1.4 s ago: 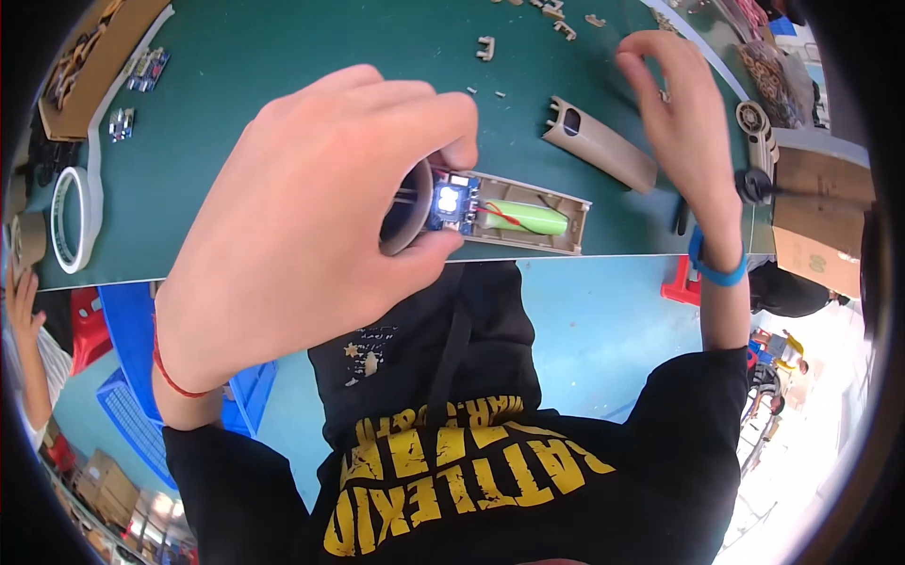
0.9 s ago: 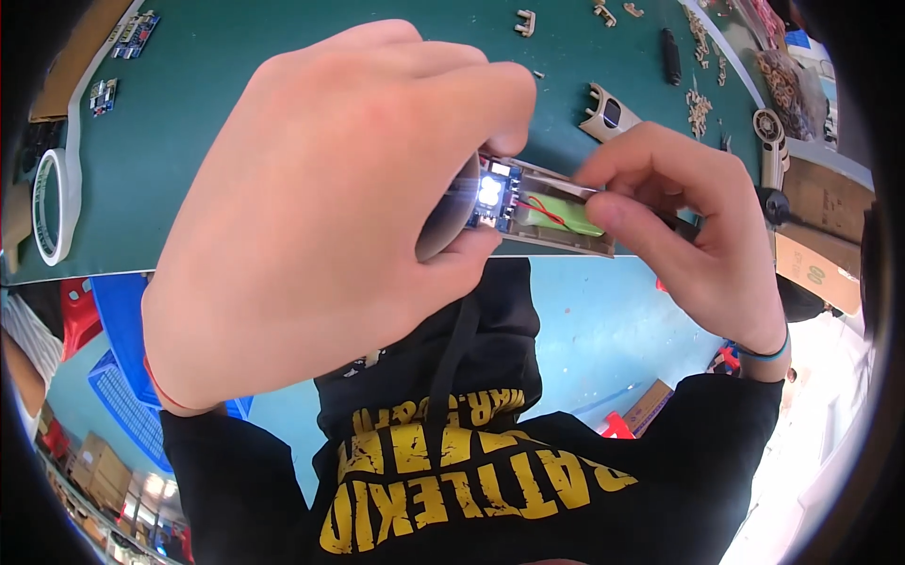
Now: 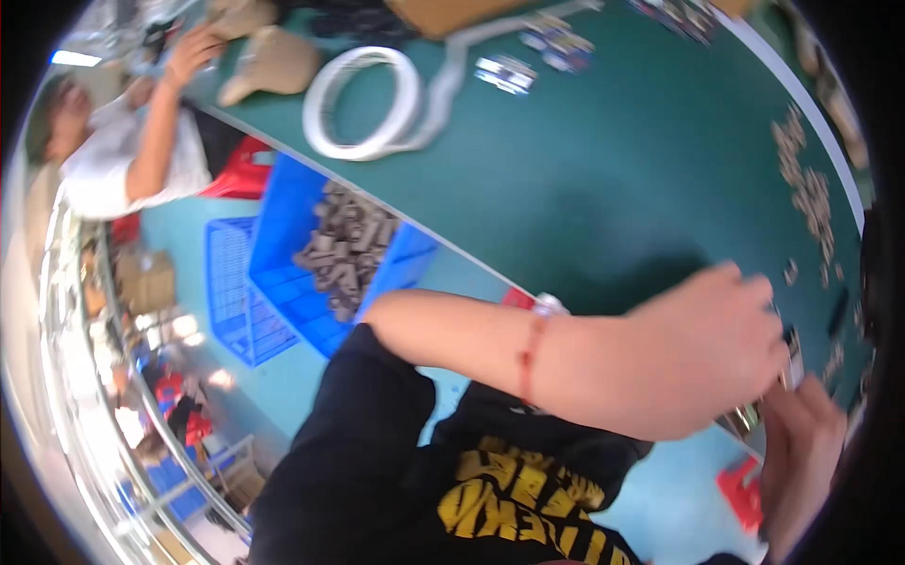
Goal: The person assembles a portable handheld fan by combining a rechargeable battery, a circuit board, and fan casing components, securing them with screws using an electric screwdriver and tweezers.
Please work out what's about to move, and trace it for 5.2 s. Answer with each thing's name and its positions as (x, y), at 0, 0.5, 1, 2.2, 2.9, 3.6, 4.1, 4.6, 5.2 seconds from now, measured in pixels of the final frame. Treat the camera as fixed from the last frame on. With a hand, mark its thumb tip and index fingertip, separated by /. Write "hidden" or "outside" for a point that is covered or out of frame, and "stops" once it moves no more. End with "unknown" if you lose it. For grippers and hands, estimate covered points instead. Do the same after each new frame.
open beige fan body with green battery and lit circuit board: (741, 410) (743, 406) (732, 380) (724, 337) (697, 335) (694, 355) (694, 362) (692, 372) (689, 379)
closed beige handheld fan: (266, 68) (266, 68) (266, 68) (189, 61) (691, 162) (678, 193) stops
metal tweezers: hidden hidden hidden hidden hidden (817, 428) (776, 438) (758, 436) (749, 441)
left hand: (712, 391)/(740, 362) (712, 387)/(728, 359) (708, 396)/(741, 346) (200, 103)/(153, 97) (682, 205)/(714, 132) (682, 368)/(729, 347) (677, 372)/(731, 348) (673, 377)/(728, 350) (672, 378)/(722, 347)
right hand: (772, 417)/(774, 392) (776, 408)/(759, 381) (754, 403)/(787, 359) (720, 388)/(747, 352) (732, 403)/(765, 359) (818, 452)/(849, 378) (787, 490)/(761, 405) (718, 427)/(755, 408) (726, 408)/(745, 415)

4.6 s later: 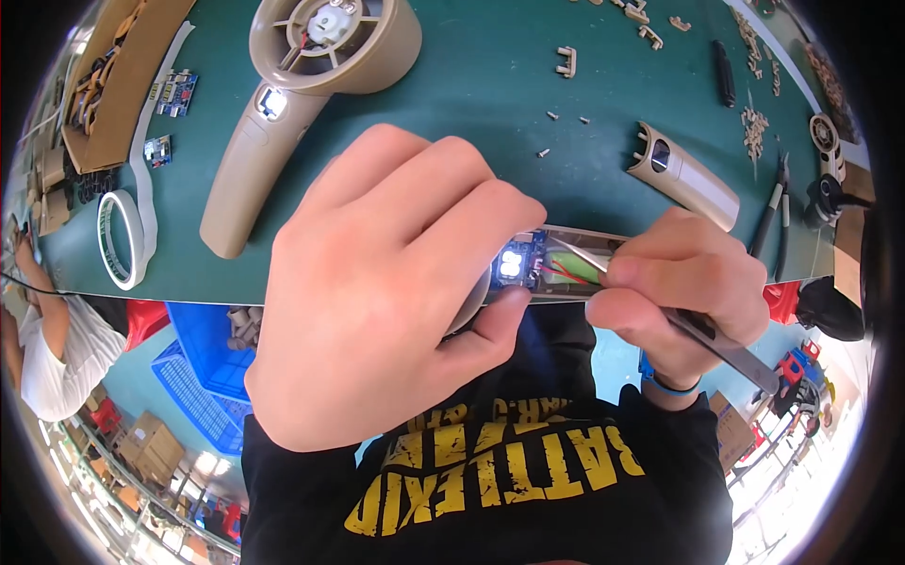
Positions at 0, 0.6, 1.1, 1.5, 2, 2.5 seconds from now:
open beige fan body with green battery and lit circuit board: (512, 264) (514, 274) (506, 258) (500, 235) (562, 244) (539, 221)
metal tweezers: (662, 311) (649, 325) (665, 375) (650, 335) (678, 279) (660, 308)
left hand: (472, 286)/(520, 218) (475, 287)/(511, 220) (472, 287)/(511, 222) (469, 264)/(509, 202) (528, 275)/(524, 242) (511, 260)/(523, 221)
right hand: (573, 325)/(634, 271) (581, 290)/(619, 290) (631, 397)/(627, 344) (584, 302)/(584, 290) (642, 215)/(615, 264) (608, 261)/(604, 271)

